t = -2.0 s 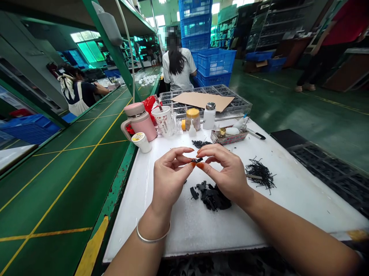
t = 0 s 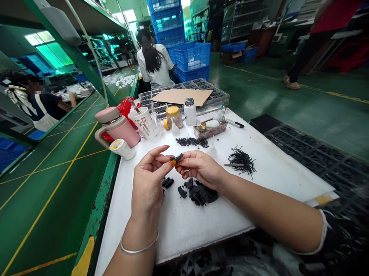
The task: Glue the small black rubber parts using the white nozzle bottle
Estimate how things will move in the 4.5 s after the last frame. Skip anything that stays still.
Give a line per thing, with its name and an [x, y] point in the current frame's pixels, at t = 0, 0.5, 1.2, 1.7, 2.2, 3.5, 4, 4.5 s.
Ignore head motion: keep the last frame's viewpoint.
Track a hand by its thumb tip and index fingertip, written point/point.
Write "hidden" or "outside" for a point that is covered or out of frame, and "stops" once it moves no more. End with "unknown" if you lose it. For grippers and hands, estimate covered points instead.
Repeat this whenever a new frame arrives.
left hand: [175, 161]/[167, 147] [172, 160]/[165, 147] [173, 160]/[165, 147] [174, 160]/[166, 147] [176, 161]/[169, 147] [174, 161]/[174, 159] stops

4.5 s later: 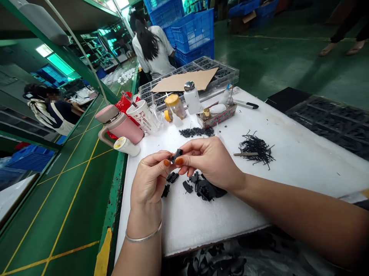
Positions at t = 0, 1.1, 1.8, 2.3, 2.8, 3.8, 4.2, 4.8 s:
left hand: [171, 160]/[170, 156] [173, 156]/[173, 150] [173, 158]/[173, 148] [175, 162]/[164, 147] [173, 164]/[162, 150] [167, 157]/[161, 149] [171, 162]/[160, 148] [171, 163]/[156, 147]
right hand: [173, 159]/[174, 159] [177, 153]/[181, 156] [176, 154]/[182, 156] [176, 158]/[176, 154] [174, 158]/[174, 155] [172, 158]/[170, 160] [171, 160]/[172, 163] [172, 159]/[172, 165]

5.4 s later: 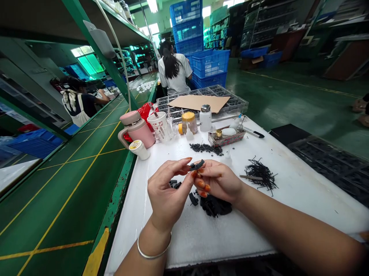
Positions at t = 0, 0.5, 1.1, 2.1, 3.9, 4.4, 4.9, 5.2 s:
small black rubber part: [197, 165] [198, 167] [196, 165] [192, 162] [201, 170] [202, 172] [203, 172] [199, 167]
left hand: [194, 174]/[191, 159] [193, 176]/[188, 157] [192, 173]/[194, 166] [187, 166]/[184, 160] [196, 171]/[191, 154] [198, 171]/[192, 154] [197, 171]/[191, 154] [196, 170]/[183, 150]
right hand: [199, 173]/[196, 177] [198, 172]/[197, 176] [198, 173]/[195, 176] [193, 173]/[189, 174] unknown

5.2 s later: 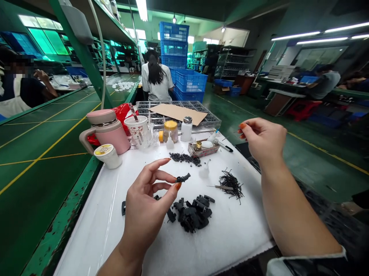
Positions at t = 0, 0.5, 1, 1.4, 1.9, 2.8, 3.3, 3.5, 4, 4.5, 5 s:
small black rubber part: [183, 179] [180, 176] [188, 181] stops
left hand: [180, 182]/[167, 160] [175, 181]/[164, 158] [183, 187]/[180, 171] [184, 185]/[184, 181] [185, 187]/[183, 178] [186, 186]/[182, 180] [185, 186]/[184, 182] [185, 188]/[184, 182] [185, 190]/[186, 183] [186, 191]/[186, 183] [183, 187]/[186, 182]
right hand: [242, 125]/[239, 127] [223, 135]/[223, 128] [184, 189]/[186, 194] [188, 186]/[187, 193] [185, 190]/[185, 193] [184, 191]/[184, 192] [183, 193]/[183, 193] [182, 194]/[182, 191] [184, 190]/[184, 191] [185, 190]/[182, 191] [186, 188]/[181, 182]

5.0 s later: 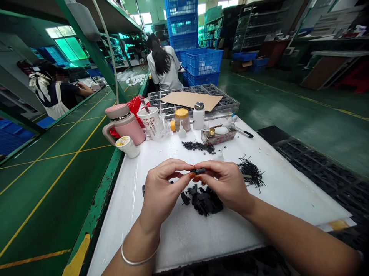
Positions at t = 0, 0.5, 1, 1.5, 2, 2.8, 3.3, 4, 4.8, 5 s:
small black rubber part: [199, 170] [200, 172] [200, 175] [200, 177] [199, 179] [199, 179] [200, 178] [201, 174] [200, 172] [198, 168]
left hand: [194, 173]/[196, 169] [197, 176]/[196, 170] [197, 179]/[196, 175] [196, 177]/[193, 177] [195, 179]/[192, 180] [193, 178]/[191, 181] [195, 178]/[193, 178] [198, 178]/[197, 174] [197, 175]/[196, 173] [197, 174]/[195, 168]
right hand: [197, 175]/[191, 169] [197, 175]/[195, 169] [198, 175]/[197, 177] [199, 175]/[196, 178] [200, 175]/[196, 180] [201, 177]/[196, 182] [197, 177]/[198, 178] [198, 178]/[200, 177] [197, 179]/[199, 175] [197, 177]/[198, 172]

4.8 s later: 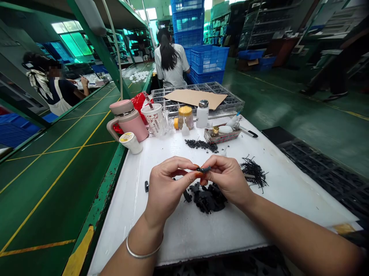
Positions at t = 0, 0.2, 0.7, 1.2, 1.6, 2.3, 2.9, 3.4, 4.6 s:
small black rubber part: [204, 169] [202, 166] [197, 162] [201, 165] [201, 166] [198, 163] [201, 165] stops
left hand: [201, 173]/[200, 170] [201, 171]/[199, 165] [194, 167]/[190, 157] [198, 170]/[195, 162] [198, 171]/[194, 157] [195, 169]/[191, 154] [198, 170]/[194, 156] [199, 171]/[195, 157] [197, 169]/[195, 162]
right hand: [201, 176]/[203, 173] [201, 174]/[202, 169] [197, 175]/[194, 170] [198, 175]/[197, 175] [197, 174]/[195, 173] [197, 174]/[195, 169] [197, 174]/[196, 172] [196, 174]/[197, 172] [197, 178]/[197, 165]

